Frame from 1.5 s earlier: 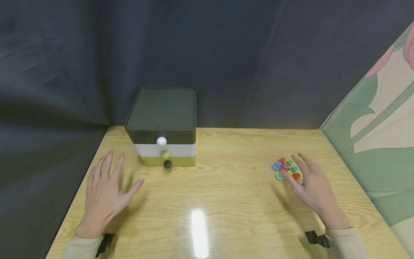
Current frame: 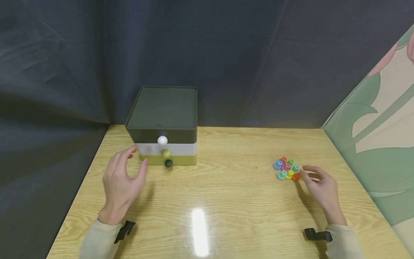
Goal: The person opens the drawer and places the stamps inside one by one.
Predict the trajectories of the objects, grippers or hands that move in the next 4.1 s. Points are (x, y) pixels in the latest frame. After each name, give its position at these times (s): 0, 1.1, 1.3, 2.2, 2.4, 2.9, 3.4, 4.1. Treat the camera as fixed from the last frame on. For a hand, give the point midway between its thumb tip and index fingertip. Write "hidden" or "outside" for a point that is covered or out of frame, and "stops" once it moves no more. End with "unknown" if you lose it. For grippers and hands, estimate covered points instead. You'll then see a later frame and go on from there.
dark green drawer with white knob: (162, 135) (162, 134) (162, 134) (160, 143) (159, 145) (158, 151) (158, 156) (158, 157)
orange stamp: (296, 176) (296, 177) (296, 177) (299, 176) (300, 176) (303, 172) (295, 167) (272, 157)
left hand: (146, 154) (167, 143) (168, 143) (165, 151) (164, 154) (163, 161) (161, 166) (125, 146)
right hand: (306, 170) (301, 175) (301, 176) (305, 175) (306, 174) (309, 170) (301, 165) (278, 155)

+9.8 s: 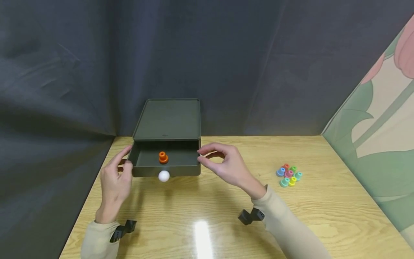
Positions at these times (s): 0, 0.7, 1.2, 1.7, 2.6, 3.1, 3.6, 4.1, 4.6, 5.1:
right hand: (203, 158) (229, 163) (244, 172) (258, 176) (289, 178) (289, 179) (289, 180) (288, 181) (288, 180) (289, 178)

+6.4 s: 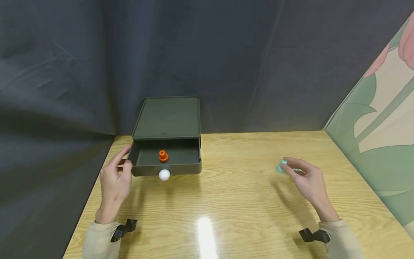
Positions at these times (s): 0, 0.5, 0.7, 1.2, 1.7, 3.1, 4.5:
turquoise stamp: (281, 166) (275, 163) (271, 161) (263, 158) (254, 155) (218, 143) (182, 147)
right hand: (288, 162) (280, 159) (277, 157) (268, 154) (259, 151) (223, 141) (188, 145)

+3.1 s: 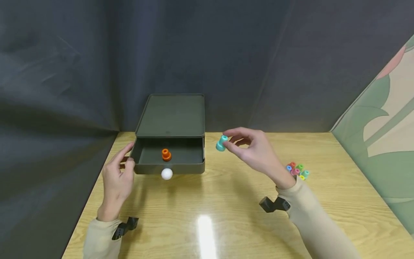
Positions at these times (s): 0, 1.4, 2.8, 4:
turquoise stamp: (222, 143) (186, 146) (177, 153) (177, 155)
right hand: (227, 142) (191, 145) (180, 152) (183, 148)

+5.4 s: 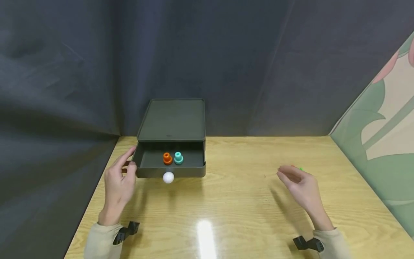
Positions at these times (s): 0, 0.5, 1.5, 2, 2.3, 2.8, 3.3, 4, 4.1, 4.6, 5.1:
yellow stamp: hidden (298, 184) (298, 182) (301, 179) (304, 174) (295, 168) (278, 165) (256, 162) (252, 161) (230, 159) (212, 149)
right hand: (283, 170) (305, 175) (305, 181) (308, 178) (311, 171) (302, 165) (284, 164) (261, 159) (258, 159) (236, 158) (218, 149)

